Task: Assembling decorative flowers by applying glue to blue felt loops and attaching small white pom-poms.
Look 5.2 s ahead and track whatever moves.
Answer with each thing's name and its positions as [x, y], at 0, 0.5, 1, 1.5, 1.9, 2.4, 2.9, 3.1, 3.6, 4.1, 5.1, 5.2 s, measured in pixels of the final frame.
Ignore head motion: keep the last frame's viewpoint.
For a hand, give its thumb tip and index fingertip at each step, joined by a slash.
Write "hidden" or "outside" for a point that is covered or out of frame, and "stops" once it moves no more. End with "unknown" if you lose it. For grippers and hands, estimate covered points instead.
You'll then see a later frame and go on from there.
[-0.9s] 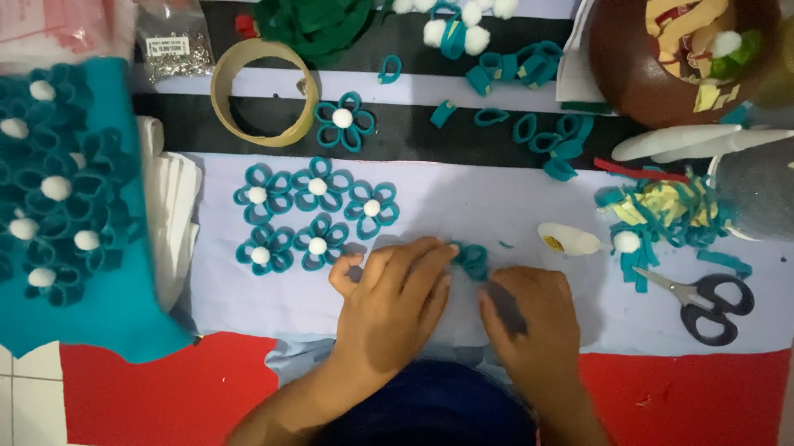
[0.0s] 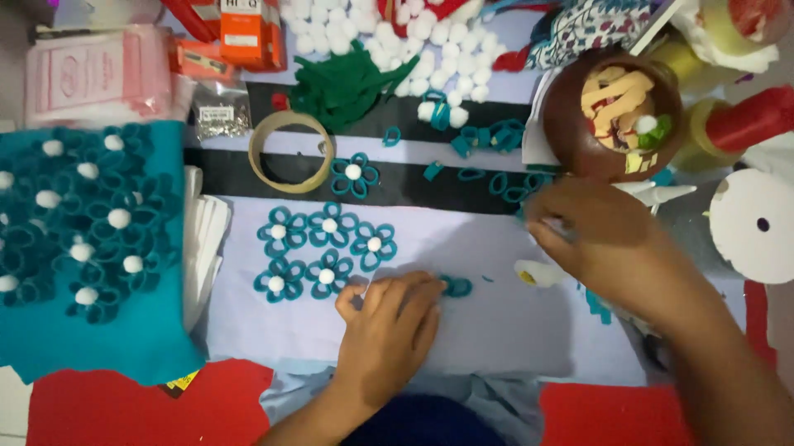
small white glue bottle: [537, 273] [537, 273] [537, 273] [537, 273] [537, 273] [537, 273] [537, 273] [537, 273] [547, 282] [601, 366] [572, 357] [571, 358]
partly assembled teal felt flower: [454, 286] [454, 286] [454, 286] [454, 286] [454, 286] [449, 284] [453, 285] [453, 286] [436, 295] [452, 320] [461, 323] [461, 322]
teal felt loop: [499, 183] [489, 250] [478, 327] [474, 349] [465, 311] [460, 302] [465, 300] [464, 299] hidden hidden hidden hidden
left hand: [432, 309]/[441, 285] [434, 309]/[439, 282] [453, 361]/[449, 324] [464, 363]/[467, 356] [425, 313]/[432, 290] [435, 307]/[439, 288] [430, 303]/[442, 280] [427, 299]/[438, 284] [423, 328]/[423, 314] [440, 357]/[439, 346] [447, 355]/[449, 348] [449, 355]/[447, 346]
right hand: [537, 235]/[537, 227] [506, 183]/[508, 187] [495, 353]/[489, 334] [475, 381]/[476, 359] [467, 333]/[469, 317] [465, 323]/[466, 308] [526, 299]/[568, 287] [528, 286]/[555, 279] [528, 293]/[549, 273] [608, 388]/[588, 349] [596, 357]/[610, 340] [602, 371]/[619, 343]

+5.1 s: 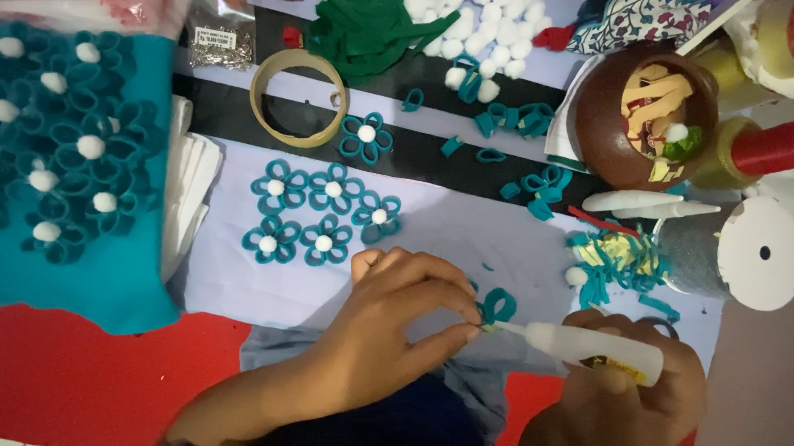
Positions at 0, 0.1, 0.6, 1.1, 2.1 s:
right hand: [613, 353]/[631, 338] [622, 368]/[641, 342] [625, 365]/[641, 345] [613, 366]/[631, 345] [623, 379]/[626, 354]

